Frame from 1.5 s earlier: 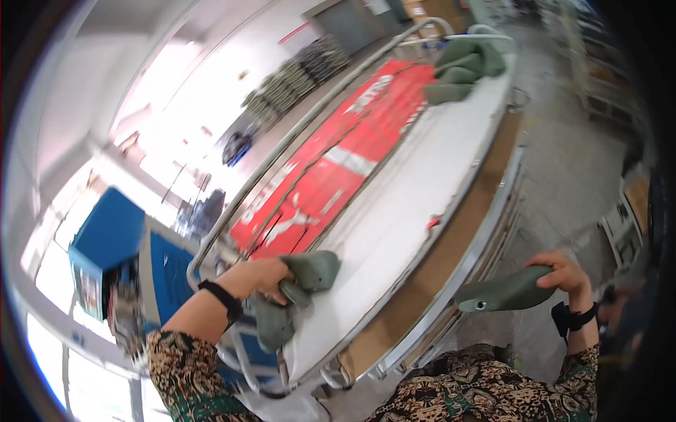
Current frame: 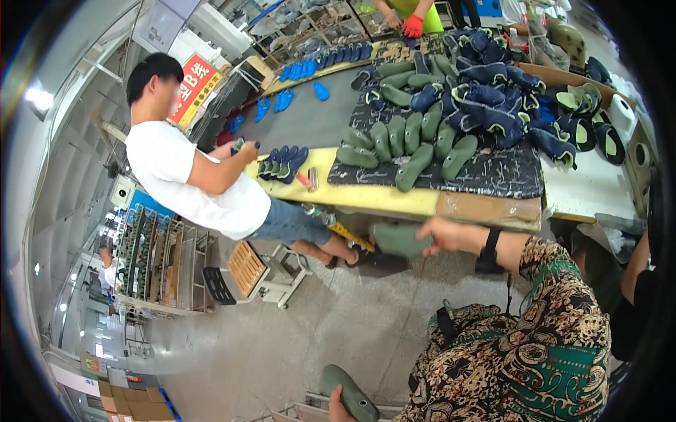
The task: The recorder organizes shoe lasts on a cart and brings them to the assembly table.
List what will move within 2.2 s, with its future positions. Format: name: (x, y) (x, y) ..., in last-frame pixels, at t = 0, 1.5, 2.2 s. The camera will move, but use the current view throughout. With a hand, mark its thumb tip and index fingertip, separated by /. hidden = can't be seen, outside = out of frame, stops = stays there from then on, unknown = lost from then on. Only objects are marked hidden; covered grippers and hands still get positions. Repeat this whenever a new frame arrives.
left hand: (341, 386)/(349, 383) (373, 374)/(375, 366) outside
right hand: (419, 232)/(416, 235) (374, 214)/(369, 222) outside

